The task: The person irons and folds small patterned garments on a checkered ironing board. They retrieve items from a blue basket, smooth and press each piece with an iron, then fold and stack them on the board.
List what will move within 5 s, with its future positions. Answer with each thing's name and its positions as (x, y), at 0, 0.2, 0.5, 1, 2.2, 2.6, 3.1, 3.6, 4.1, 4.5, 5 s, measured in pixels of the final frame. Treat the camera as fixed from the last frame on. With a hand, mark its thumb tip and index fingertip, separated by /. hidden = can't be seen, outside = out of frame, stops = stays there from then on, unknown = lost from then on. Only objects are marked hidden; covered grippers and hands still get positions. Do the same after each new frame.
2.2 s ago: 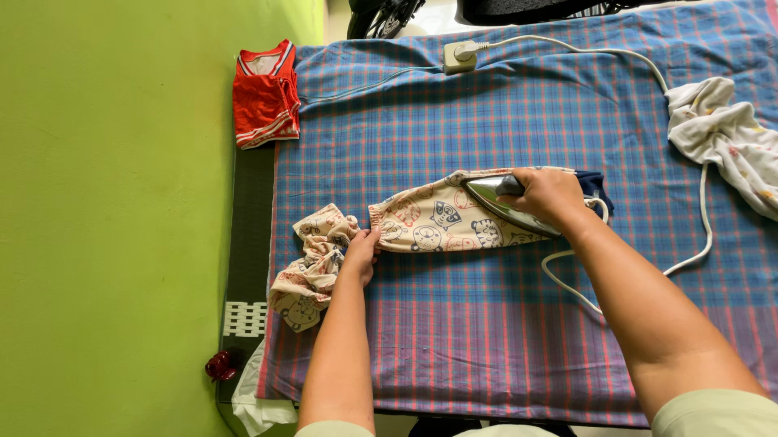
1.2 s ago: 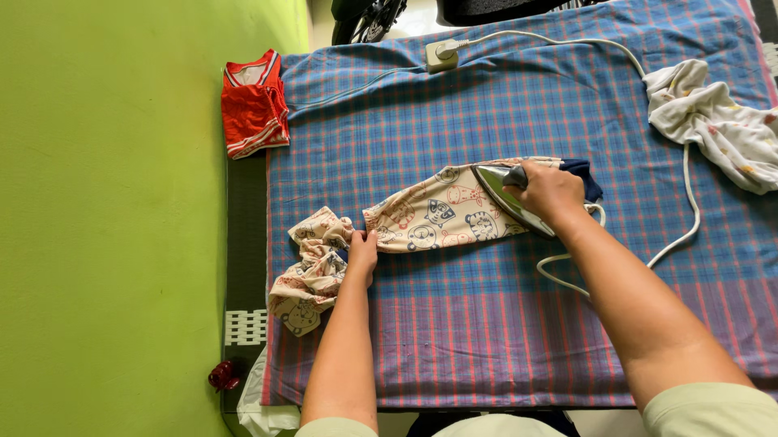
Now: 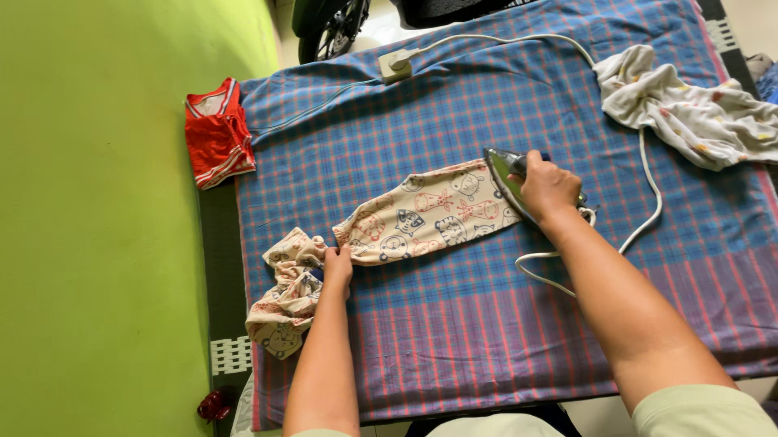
dark corded clothes iron: (525, 188) (570, 176) (641, 166) stops
cream patterned pants with navy cuffs: (444, 212) (444, 212) (452, 211) (437, 186) (439, 124) stops
cream patterned shirt with navy collar: (288, 294) (288, 294) (288, 294) (288, 294) (301, 297) (283, 309) (387, 257) (454, 215) (410, 224) (410, 219) (418, 228)
left hand: (346, 245)/(344, 248) (348, 245)/(346, 249) (347, 241)/(346, 246) (341, 213)/(332, 210) (293, 287)/(295, 272) (265, 269)/(280, 253) (275, 226)/(275, 212) (351, 238)/(347, 239) (353, 278)/(353, 279) (347, 282)/(354, 283) (322, 258)/(339, 252)
right hand: (511, 174)/(534, 166) (555, 160)/(584, 151) (570, 148)/(576, 119) (513, 147)/(512, 135) (337, 287)/(332, 263) (342, 271)/(311, 226) (442, 263)/(433, 235) (514, 89)/(520, 75) (466, 221)/(471, 214) (483, 249)/(499, 249) (546, 229)/(549, 217)

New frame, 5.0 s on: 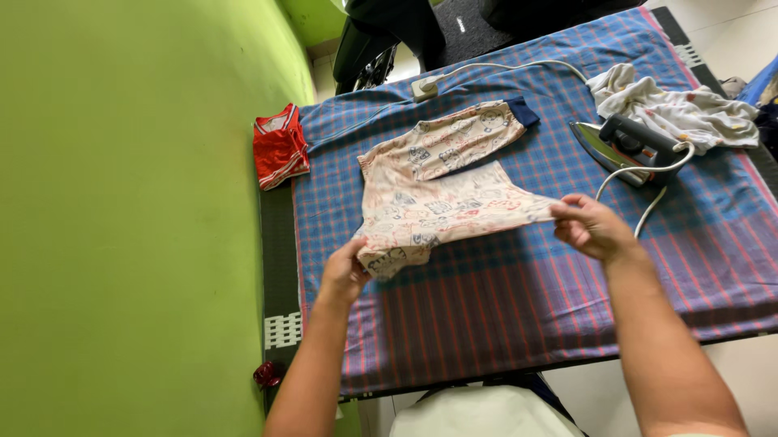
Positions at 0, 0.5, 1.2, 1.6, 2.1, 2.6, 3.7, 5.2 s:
dark corded clothes iron: (624, 149) (624, 149) (624, 149) (624, 149) (648, 125) (639, 142) (476, 242) (513, 216)
cream patterned shirt with navy collar: (444, 216) (459, 156) (462, 213) (470, 221) (462, 224) stops
left hand: (360, 237)/(374, 235) (352, 114)/(362, 118) (405, 264)/(401, 277) (409, 273)/(395, 268) (518, 241)/(503, 226) (527, 253)/(507, 239) (402, 288)/(388, 290) (384, 228)/(377, 229)
right hand: (560, 206)/(561, 199) (590, 88)/(598, 83) (557, 232)/(562, 229) (564, 242)/(567, 238) (629, 137)/(633, 120) (634, 138)/(637, 127) (474, 249)/(469, 228) (496, 219)/(516, 205)

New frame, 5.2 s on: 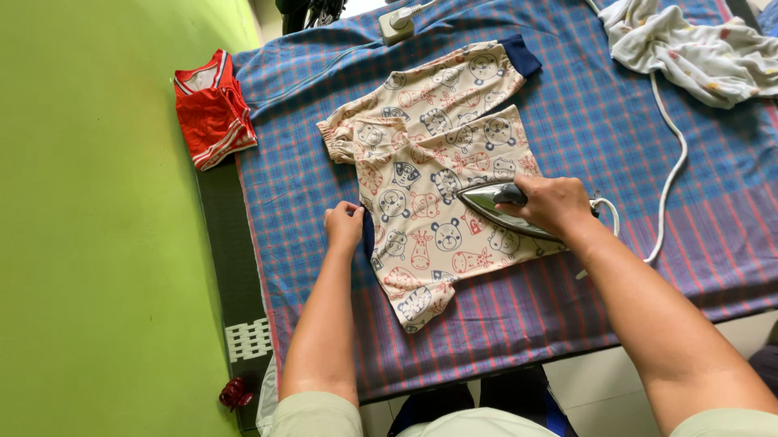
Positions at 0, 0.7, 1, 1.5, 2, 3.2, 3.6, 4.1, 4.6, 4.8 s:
dark corded clothes iron: (517, 206) (391, 177) (432, 167) (512, 146) (395, 212) (392, 235) (479, 219) (449, 252) (441, 258) (492, 250)
left hand: (362, 209)/(353, 209) (350, 207)/(347, 210) (350, 205)/(338, 207) (349, 208)/(347, 213) (351, 207)/(349, 212) (395, 278)/(388, 284) (398, 281)/(387, 288) (393, 286)/(389, 294) (391, 283)/(384, 291) (389, 285)/(381, 293)
right hand: (496, 208)/(519, 191) (368, 179)/(385, 161) (410, 167)/(432, 155) (492, 144)/(509, 127) (373, 199)/(395, 191) (380, 219)/(392, 206) (469, 212)/(478, 196) (437, 264)/(433, 241) (426, 274)/(421, 250) (485, 264)/(477, 241)

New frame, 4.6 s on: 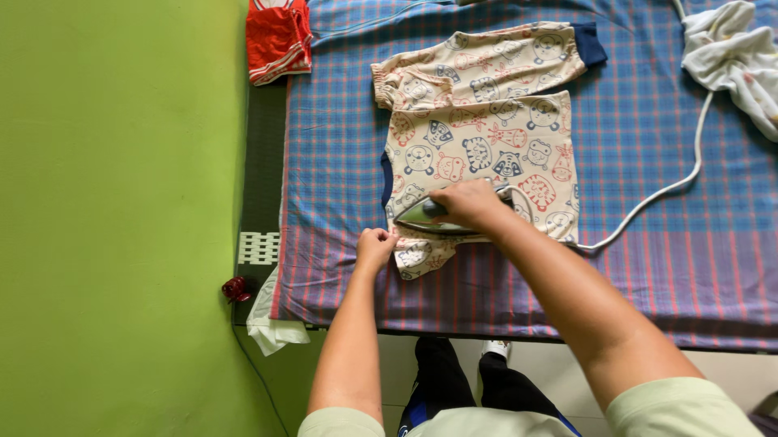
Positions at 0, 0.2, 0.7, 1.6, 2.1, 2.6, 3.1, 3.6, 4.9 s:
dark corded clothes iron: (450, 214) (501, 217) (558, 229) (673, 235) stops
cream patterned shirt with navy collar: (480, 168) (480, 168) (480, 168) (480, 168) (479, 163) (477, 156) (474, 155) (471, 160) (476, 152)
left hand: (396, 236)/(388, 242) (394, 237)/(384, 243) (397, 239)/(384, 243) (406, 239)/(407, 242) (392, 190)/(390, 184) (394, 182)/(382, 177) (388, 201)/(384, 204) (386, 210)/(376, 214) (393, 183)/(385, 182)
right hand: (432, 223)/(433, 201) (491, 227)/(489, 204) (545, 229)/(550, 212) (569, 248)/(576, 230) (576, 202)/(580, 197) (573, 181)/(580, 175) (539, 206)/(542, 194) (544, 206)/(548, 199) (445, 195)/(441, 192)

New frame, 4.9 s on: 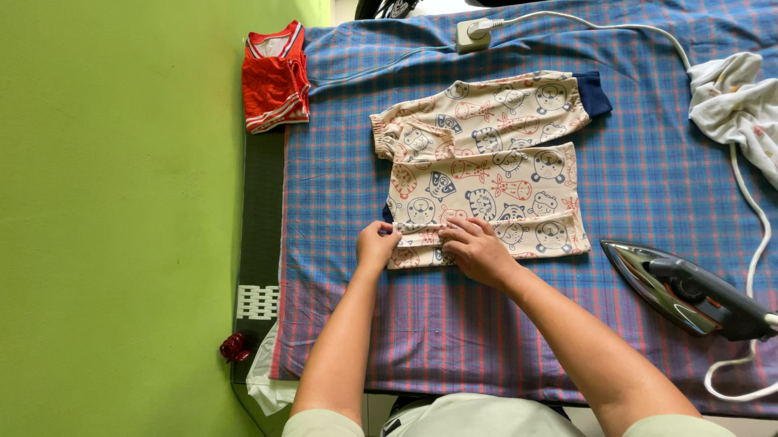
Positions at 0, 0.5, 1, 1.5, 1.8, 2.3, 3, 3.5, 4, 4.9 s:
dark corded clothes iron: (683, 289) (683, 289) (683, 289) (683, 289) (683, 289) (683, 289) (665, 273) (628, 268) (448, 244) (420, 241)
cream patterned shirt with navy collar: (484, 204) (477, 208) (486, 215) (484, 232) (481, 231) (494, 234) stops
left hand: (399, 233)/(391, 231) (396, 185)/(386, 182) (401, 162)/(402, 166) (408, 244)/(401, 243) (401, 222)/(392, 209) (441, 228)/(432, 194) (548, 267)/(539, 233) (480, 278)/(463, 256) (394, 250)/(384, 246) (398, 249)/(398, 250)
right hand: (452, 253)/(448, 251) (536, 178)/(528, 155) (543, 167)/(546, 163) (570, 230)/(566, 224) (531, 222)/(533, 198) (510, 218)/(522, 183) (649, 258)/(668, 226) (640, 268)/(659, 254) (436, 233)/(444, 222) (415, 233)/(426, 215)

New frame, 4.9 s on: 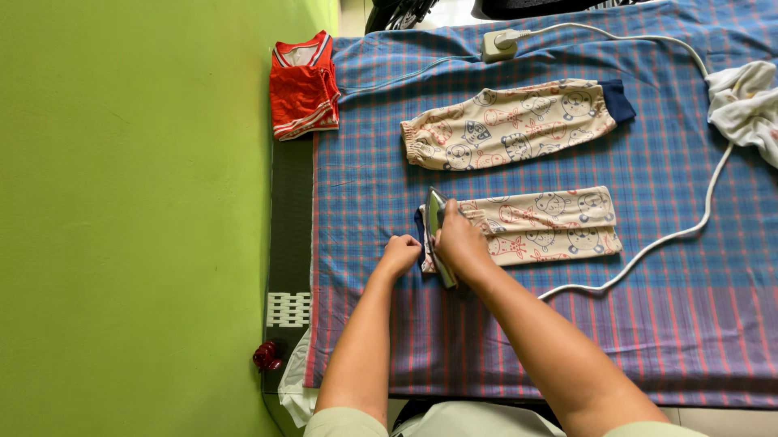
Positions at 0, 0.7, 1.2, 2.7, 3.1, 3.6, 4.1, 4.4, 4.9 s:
dark corded clothes iron: (442, 238) (516, 229) (598, 221) (730, 219) (717, 229) (540, 236) (473, 228) (462, 219) (509, 242)
cream patterned shirt with navy collar: (520, 228) (520, 228) (520, 228) (548, 233) (522, 240) (464, 243) stops
left hand: (418, 247)/(417, 248) (441, 243)/(415, 240) (426, 247)/(406, 250) (621, 230)/(610, 221) (518, 211)/(501, 215) (425, 234)/(414, 233) (433, 253)/(416, 247) (431, 257)/(419, 255) (432, 262)/(423, 263)
right hand: (443, 229)/(453, 211) (514, 208)/(517, 200) (580, 215)/(587, 196) (696, 203)/(721, 190) (686, 210)/(709, 200) (518, 223)/(534, 213) (448, 222)/(461, 207) (445, 212)/(457, 194) (495, 238)/(507, 224)

